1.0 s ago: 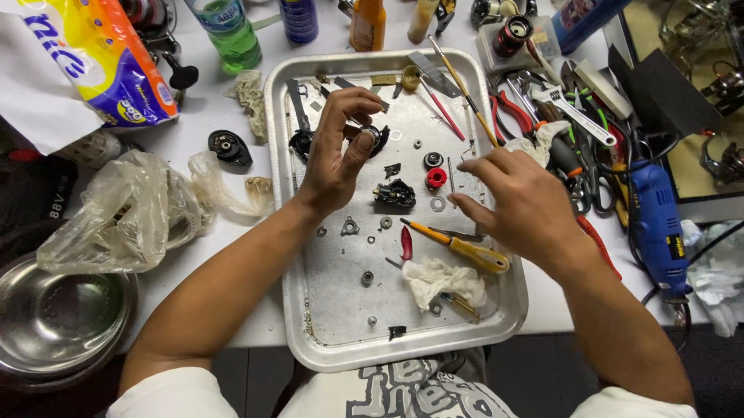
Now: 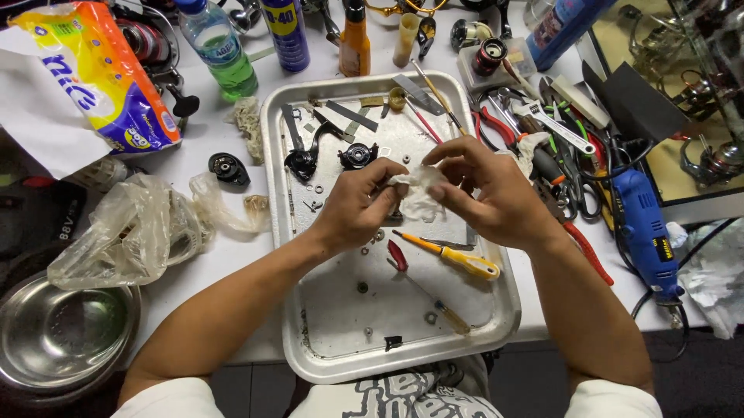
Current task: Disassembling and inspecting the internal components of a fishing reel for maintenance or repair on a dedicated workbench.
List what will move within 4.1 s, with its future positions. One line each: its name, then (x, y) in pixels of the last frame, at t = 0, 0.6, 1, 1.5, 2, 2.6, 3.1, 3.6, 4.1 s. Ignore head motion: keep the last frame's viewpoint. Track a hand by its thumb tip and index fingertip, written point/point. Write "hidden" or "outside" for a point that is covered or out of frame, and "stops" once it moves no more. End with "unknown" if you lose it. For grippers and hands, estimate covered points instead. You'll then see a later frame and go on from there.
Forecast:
crumpled white tissue: (420, 194) (409, 193) (418, 167) (409, 168) (371, 211) (399, 192) (413, 171) (397, 164) (391, 176)
left hand: (408, 192)/(420, 187) (400, 184)/(411, 184) (373, 155)/(391, 135) (303, 136)/(384, 108) (287, 147)/(382, 102) (321, 169)/(412, 127) (406, 181)/(407, 151) (390, 162)/(397, 156) (395, 192)/(376, 97)
right hand: (430, 190)/(425, 162) (409, 196)/(409, 167) (441, 163)/(438, 152) (418, 176)/(410, 159) (372, 216)/(360, 202) (406, 186)/(397, 179) (422, 167)/(405, 158) (402, 172)/(408, 145) (399, 174)/(396, 163)

